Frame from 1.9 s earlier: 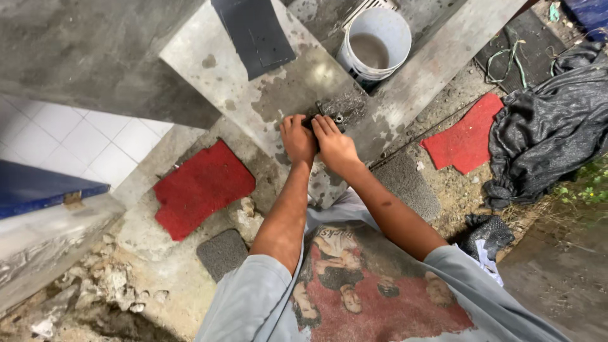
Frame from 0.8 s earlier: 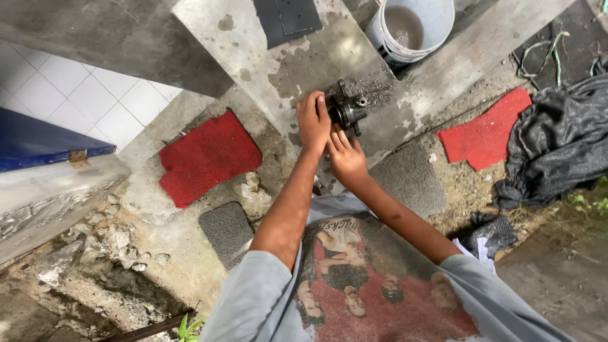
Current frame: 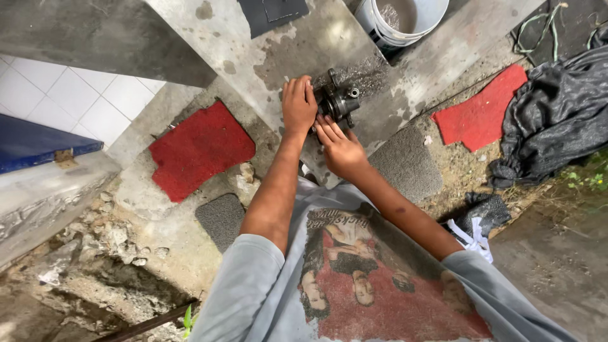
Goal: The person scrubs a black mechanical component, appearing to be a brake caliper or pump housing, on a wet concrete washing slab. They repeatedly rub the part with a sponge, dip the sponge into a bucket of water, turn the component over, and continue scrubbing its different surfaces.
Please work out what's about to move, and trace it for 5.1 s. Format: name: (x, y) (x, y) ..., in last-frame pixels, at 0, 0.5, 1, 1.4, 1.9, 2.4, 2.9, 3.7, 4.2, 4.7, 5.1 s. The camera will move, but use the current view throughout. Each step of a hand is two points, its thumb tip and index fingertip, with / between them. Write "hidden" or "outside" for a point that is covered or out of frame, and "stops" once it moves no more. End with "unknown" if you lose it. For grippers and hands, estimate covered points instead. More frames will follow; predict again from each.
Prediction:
left hand: (309, 81)/(310, 76) (309, 81)/(311, 77) (309, 80)/(310, 78) (308, 83)/(309, 78) (309, 83)/(310, 79) (309, 81)/(308, 77) (308, 82)/(309, 78) (307, 70)/(307, 65) stops
right hand: (330, 146)/(318, 122) (330, 148)/(322, 123) (329, 146)/(323, 119) (326, 152)/(319, 121) (329, 150)/(319, 119) (328, 151)/(321, 121) (327, 153)/(321, 122) (326, 143)/(319, 110) stops

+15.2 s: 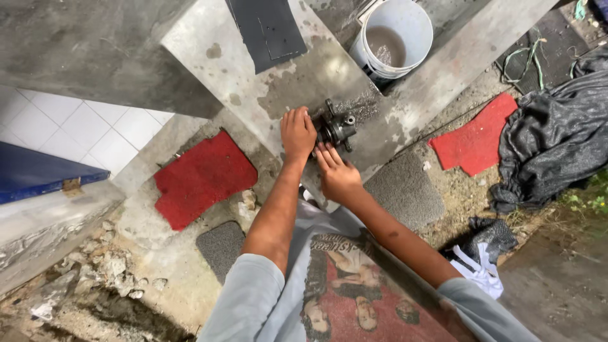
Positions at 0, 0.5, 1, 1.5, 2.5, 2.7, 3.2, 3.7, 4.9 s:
right hand: (330, 179)/(319, 150) (329, 174)/(319, 145) (327, 179)/(320, 149) (327, 172)/(318, 143) (330, 175)/(319, 148) (329, 175)/(319, 148) (326, 170)/(319, 143) (325, 166)/(317, 137) (324, 176)/(319, 147)

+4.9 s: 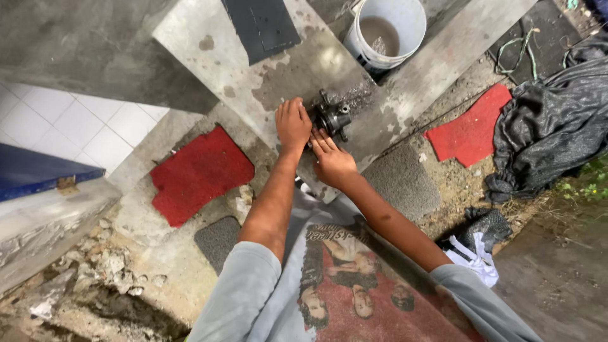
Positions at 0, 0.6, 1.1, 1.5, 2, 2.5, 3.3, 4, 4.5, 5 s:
left hand: (301, 101)/(301, 97) (300, 102)/(301, 98) (300, 104)/(300, 99) (300, 103)/(301, 101) (300, 104)/(301, 101) (300, 104)/(301, 101) (302, 104)/(302, 99) (300, 107)/(301, 101) (306, 105)/(302, 102) (324, 164)/(313, 143)
right hand: (320, 168)/(314, 138) (320, 168)/(314, 137) (321, 175)/(316, 142) (321, 168)/(314, 139) (325, 168)/(315, 140) (320, 175)/(315, 140) (315, 171)/(312, 139) (317, 170)/(311, 139) (371, 177)/(362, 161) (403, 145)/(394, 138)

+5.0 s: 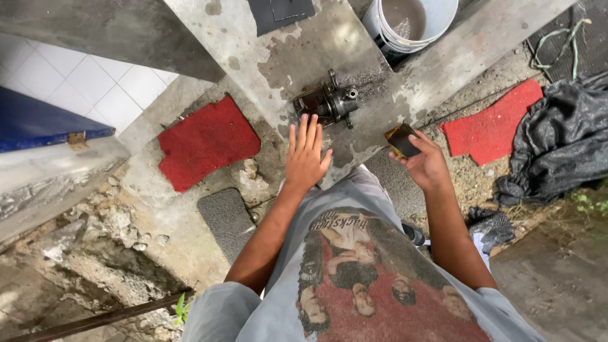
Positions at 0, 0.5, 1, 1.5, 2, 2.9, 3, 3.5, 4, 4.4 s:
black and yellow sponge: (403, 141) (446, 29) (406, 23) (393, 21) (318, 90) (411, 5) (408, 13) (399, 26) (320, 112) (328, 109)
left hand: (328, 148)/(319, 125) (312, 152)/(309, 138) (283, 136)/(281, 129) (321, 113)/(319, 107) (316, 106)/(313, 95) (308, 100)/(303, 94) (307, 102)/(304, 96) (300, 103)/(303, 93) (317, 116)/(295, 97) (326, 114)/(294, 96)
right hand: (414, 138)/(405, 128) (453, 23)/(452, 11) (399, 28)/(396, 24) (391, 19)/(384, 17) (325, 98)/(311, 90) (406, 7)/(400, 3) (402, 18)/(398, 15) (400, 19)/(390, 16) (322, 116)/(311, 112) (333, 110)/(319, 104)

